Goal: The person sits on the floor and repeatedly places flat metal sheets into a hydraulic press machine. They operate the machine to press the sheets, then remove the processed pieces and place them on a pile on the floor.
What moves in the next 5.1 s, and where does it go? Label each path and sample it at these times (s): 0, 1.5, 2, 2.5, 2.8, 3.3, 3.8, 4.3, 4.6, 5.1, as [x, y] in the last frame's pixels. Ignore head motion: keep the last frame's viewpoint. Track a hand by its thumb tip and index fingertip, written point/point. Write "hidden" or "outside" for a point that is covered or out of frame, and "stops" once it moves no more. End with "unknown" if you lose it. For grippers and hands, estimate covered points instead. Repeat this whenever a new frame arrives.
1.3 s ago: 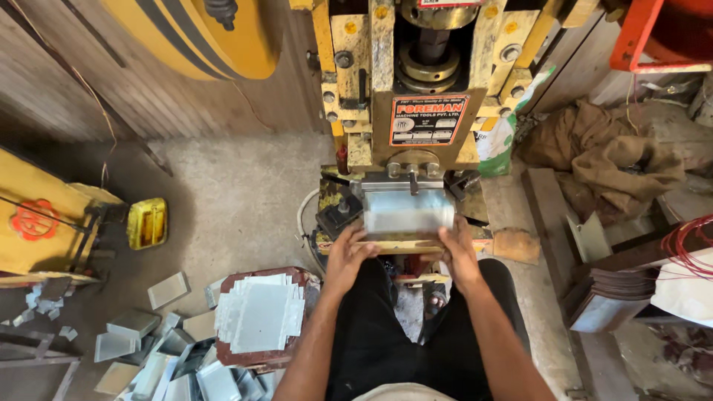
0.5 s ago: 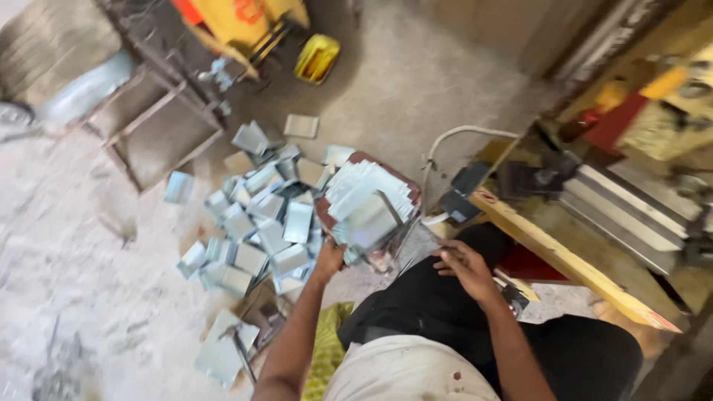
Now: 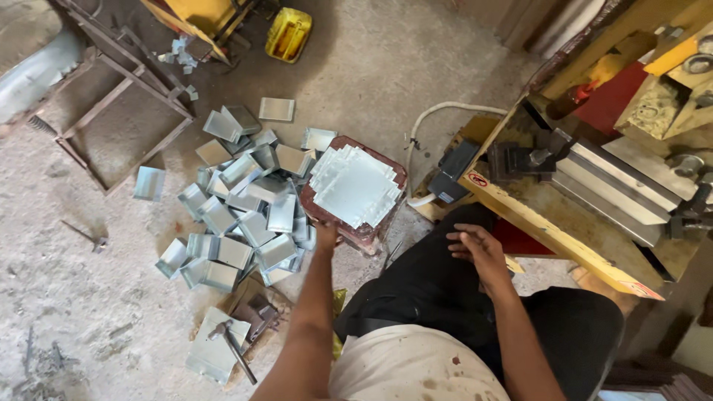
notched metal sheet, bent into a tray: [355, 186] [567, 248] [574, 236] [524, 219] [561, 210] [570, 201] [572, 207] [601, 185] [590, 202] [569, 217]
left hand: [339, 216]/[328, 212] [543, 248]/[572, 247] [520, 209]/[516, 208] [509, 188]/[514, 187] [507, 200]/[515, 189] [517, 196]/[520, 190] [503, 179]/[516, 190] [501, 167]/[519, 187] [521, 184]/[541, 185] [521, 221]/[531, 205]
right hand: [464, 234]/[456, 227] [641, 312]/[602, 264] [604, 296]/[608, 270] [570, 275]/[564, 252] [602, 268]/[595, 249] [599, 259]/[609, 242] [639, 264]/[621, 236] [678, 271]/[638, 239] [630, 243]/[623, 233] [647, 298]/[648, 288]

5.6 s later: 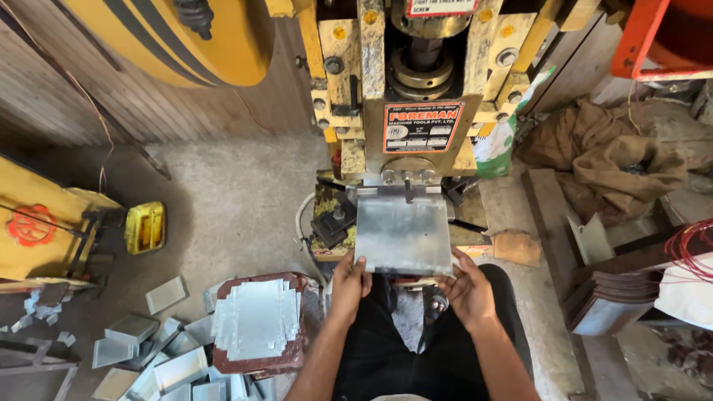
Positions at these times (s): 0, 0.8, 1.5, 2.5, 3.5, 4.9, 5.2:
notched metal sheet, bent into a tray: [403, 233] [414, 213] [406, 226] [409, 210] [417, 241] [409, 208] [411, 212]
left hand: [364, 257]/[370, 253] [340, 244]/[369, 240] [377, 255]/[376, 240] [412, 272]/[409, 261] [338, 247]/[379, 237] [377, 235]/[354, 225] [384, 239]/[363, 211]
right hand: [464, 261]/[449, 249] [484, 233]/[456, 233] [418, 264]/[411, 260] [421, 294]/[419, 281] [460, 253]/[461, 231] [431, 234]/[450, 211] [432, 233]/[449, 210]

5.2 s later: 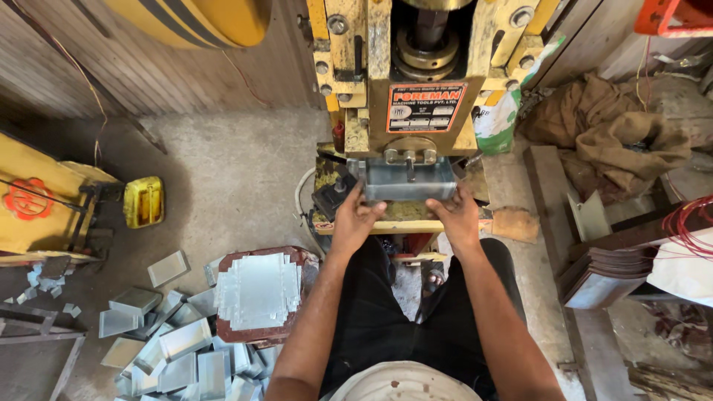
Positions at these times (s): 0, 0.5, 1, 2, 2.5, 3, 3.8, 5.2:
notched metal sheet, bent into a tray: [410, 180] [402, 209] [399, 235] [213, 357] stops
notched metal sheet: [260, 291] [260, 291] [260, 291] [260, 291] [260, 291] [261, 288] [254, 303] [259, 308]
stack of flat metal sheets: [260, 292] [260, 292] [260, 292] [260, 292] [260, 292] [260, 289] [249, 304] [250, 294]
left hand: [382, 207]/[361, 178] [336, 226]/[355, 232] [344, 259]/[348, 267] [256, 337]/[256, 338] [297, 274]/[281, 251] [298, 279]/[281, 256] [267, 322]/[252, 338] [254, 320]/[256, 335]
right hand: [431, 201]/[448, 178] [446, 231]/[455, 217] [412, 265]/[427, 253] [336, 294]/[331, 291] [384, 271]/[378, 271] [321, 269]/[320, 272] [311, 289]/[310, 290] [308, 295]/[308, 296]

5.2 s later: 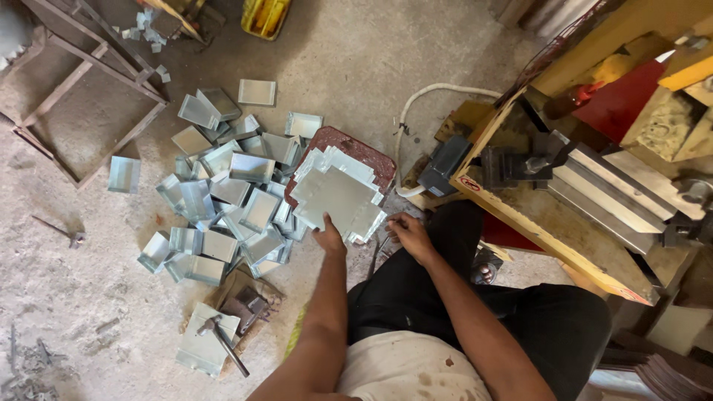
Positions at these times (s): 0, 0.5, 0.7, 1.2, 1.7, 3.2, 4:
notched metal sheet: [335, 200] [393, 175] [475, 214] [577, 219] [588, 205] [634, 221] [576, 200]
left hand: [324, 207]/[314, 219] [362, 182]/[366, 184] [436, 197]/[436, 202] [515, 208]/[509, 211] [519, 190]/[522, 191] [539, 210]/[574, 228] [510, 194]/[508, 198]
right hand: [389, 222]/[387, 221] [470, 240]/[464, 223] [507, 264]/[495, 250] [594, 268]/[585, 248] [609, 254]/[617, 236] [547, 296]/[534, 268] [595, 264]/[563, 249]

